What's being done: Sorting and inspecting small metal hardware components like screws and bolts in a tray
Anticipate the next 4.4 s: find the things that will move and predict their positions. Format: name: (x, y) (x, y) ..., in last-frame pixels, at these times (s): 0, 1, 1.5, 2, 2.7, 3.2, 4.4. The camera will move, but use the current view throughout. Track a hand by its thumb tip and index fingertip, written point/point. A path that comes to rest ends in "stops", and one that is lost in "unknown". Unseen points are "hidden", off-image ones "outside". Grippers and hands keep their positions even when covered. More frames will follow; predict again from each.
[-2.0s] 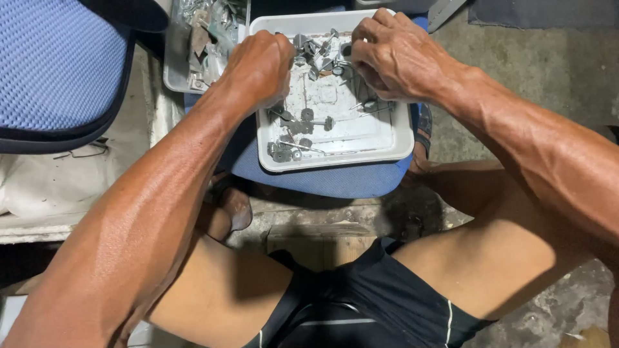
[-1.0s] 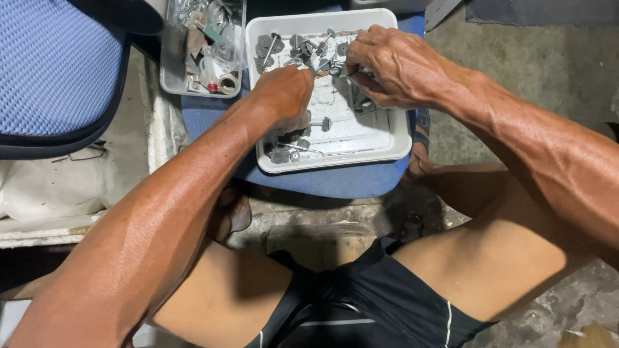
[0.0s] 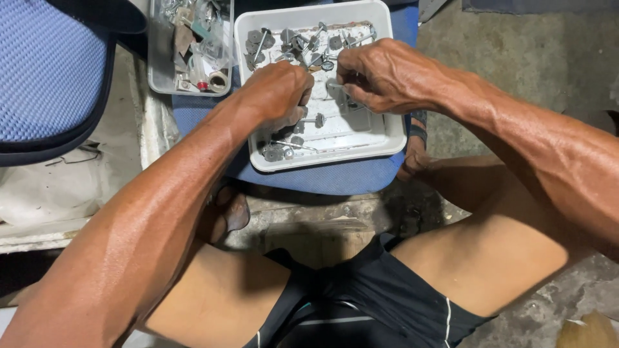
silver roofing nail: (340, 86) (334, 80) (331, 60) (336, 66) hidden hidden hidden
silver roofing nail: hidden hidden hidden hidden (348, 89) (351, 88) (309, 90)
left hand: (299, 115)/(297, 105) (320, 80)/(322, 76) (328, 57)/(324, 54) (283, 98)/(297, 112) (306, 124)/(290, 129) (275, 111)/(289, 131) (299, 85)/(298, 84)
right hand: (351, 82)/(351, 83) (352, 87)/(351, 94) (336, 66)/(327, 51) (346, 48)/(345, 50) (360, 87)/(363, 87) (364, 86)/(367, 87) (321, 100)/(322, 106)

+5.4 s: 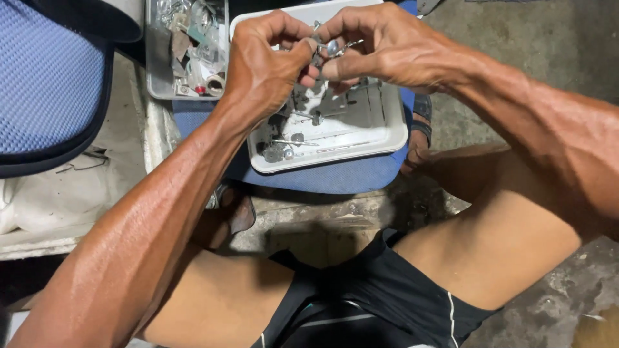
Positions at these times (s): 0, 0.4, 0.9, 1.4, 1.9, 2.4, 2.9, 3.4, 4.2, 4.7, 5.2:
silver roofing nail: hidden hidden hidden hidden hidden (351, 65) (336, 42) (322, 53) hidden hidden hidden
silver roofing nail: hidden hidden hidden hidden hidden hidden hidden hidden (339, 83) (341, 75) (317, 69)
left hand: (311, 40)/(313, 41) (322, 52)/(323, 44) (305, 53)/(305, 48) (306, 63)/(307, 62) (316, 53)/(317, 54) (334, 49)/(332, 51) (322, 33)/(318, 40) (314, 71)/(303, 72) (268, 121)/(269, 120) (278, 110)/(269, 108) (298, 63)/(295, 65)
right hand: (325, 73)/(311, 49) (323, 66)/(332, 53) (323, 49)/(336, 43) (347, 68)/(354, 68) (373, 67)/(377, 76) (373, 61)/(371, 65) (341, 62)/(347, 45) (316, 55)/(337, 52) (367, 79)/(359, 83) (366, 77)/(363, 73) (339, 81)/(343, 87)

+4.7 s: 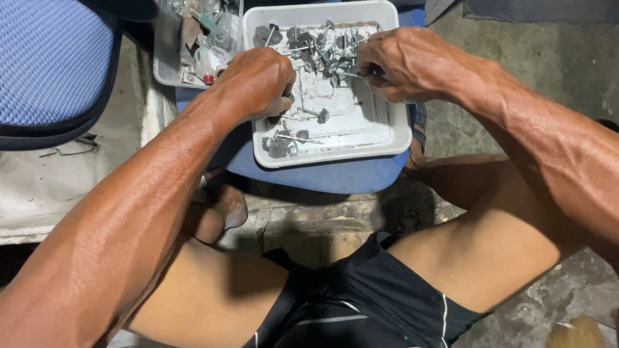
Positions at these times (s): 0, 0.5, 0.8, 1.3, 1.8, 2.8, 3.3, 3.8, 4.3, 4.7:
silver roofing nail: (352, 74) (333, 65) (335, 71) (332, 50) hidden hidden hidden hidden hidden hidden
silver roofing nail: hidden hidden hidden hidden hidden hidden (348, 64) (322, 61) (337, 41) (334, 49)
left hand: (286, 104)/(277, 101) (315, 57)/(313, 58) (326, 58)/(320, 63) (331, 31)/(324, 42) (298, 73)/(304, 79) (281, 93)/(284, 97) (294, 59)/(291, 64) (308, 51)/(306, 55) (323, 44)/(329, 48) (327, 48)/(328, 51)
right hand: (376, 78)/(374, 74) (354, 79)/(357, 85) (356, 88)/(360, 91) (337, 60)/(331, 37) (351, 18)/(349, 7) (392, 57)/(389, 63) (365, 64)/(365, 58) (344, 65)/(345, 74) (334, 52)/(346, 50) (338, 47)/(342, 52)

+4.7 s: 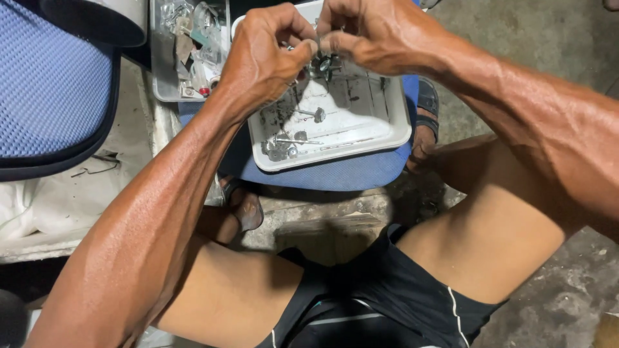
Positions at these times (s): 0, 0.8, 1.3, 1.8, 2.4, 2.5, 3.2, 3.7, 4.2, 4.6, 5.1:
left hand: (312, 44)/(312, 47) (266, 98)/(274, 106) (325, 21)/(321, 24) outside (293, 4)/outside (291, 6)/outside (299, 22)/(298, 12) (325, 45)/(328, 34) (266, 65)/(274, 65) (277, 79)/(285, 83) (283, 85)/(284, 93)
right hand: (322, 42)/(327, 46) (381, 57)/(377, 52) (345, 19)/(337, 20) (323, 19)/outside (350, 3)/outside (341, 19)/(339, 4) (336, 32)/(328, 18) (333, 37)/(327, 30) (367, 17)/(358, 11) (345, 116)/(318, 97) (365, 59)/(363, 57)

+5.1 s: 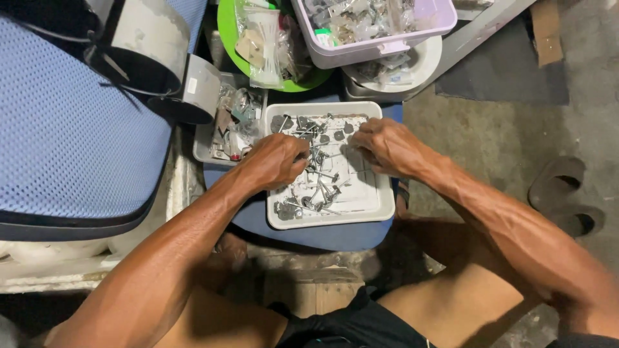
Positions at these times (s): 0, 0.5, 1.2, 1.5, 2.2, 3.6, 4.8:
left hand: (299, 164)/(299, 170) (308, 151)/(312, 155) (343, 145)/(344, 150) (343, 153)/(344, 155) (331, 164)/(326, 160) (344, 125)/(349, 121) (350, 135)/(354, 135)
right hand: (363, 152)/(362, 151) (360, 177)/(354, 177) (373, 141)/(369, 133) (362, 152)/(362, 147) (374, 157)/(376, 151) (373, 142)/(379, 142) (366, 140)/(367, 135)

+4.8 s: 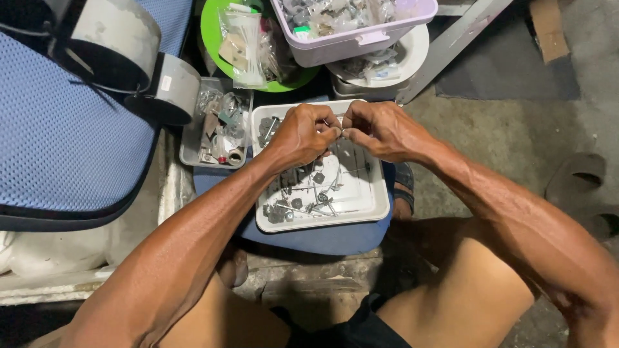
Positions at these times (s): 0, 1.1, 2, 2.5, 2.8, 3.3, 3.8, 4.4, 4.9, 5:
silver roofing nail: hidden hidden hidden hidden (333, 124) (338, 113) (342, 123) (339, 135) stops
left hand: (334, 130)/(339, 129) (291, 167)/(292, 165) (315, 137)/(313, 144) (302, 156)/(303, 159) (327, 125)/(317, 127) (313, 147)/(312, 143) (317, 134)/(316, 136) (322, 123)/(322, 124) stops
right hand: (350, 133)/(352, 129) (365, 155)/(355, 146) (332, 147)/(325, 129) (350, 143)/(345, 132) (341, 136)/(339, 122) (343, 124)/(349, 115) (351, 132)/(353, 124) (349, 143)/(350, 134) (352, 136)/(348, 128) (352, 138)/(348, 129)

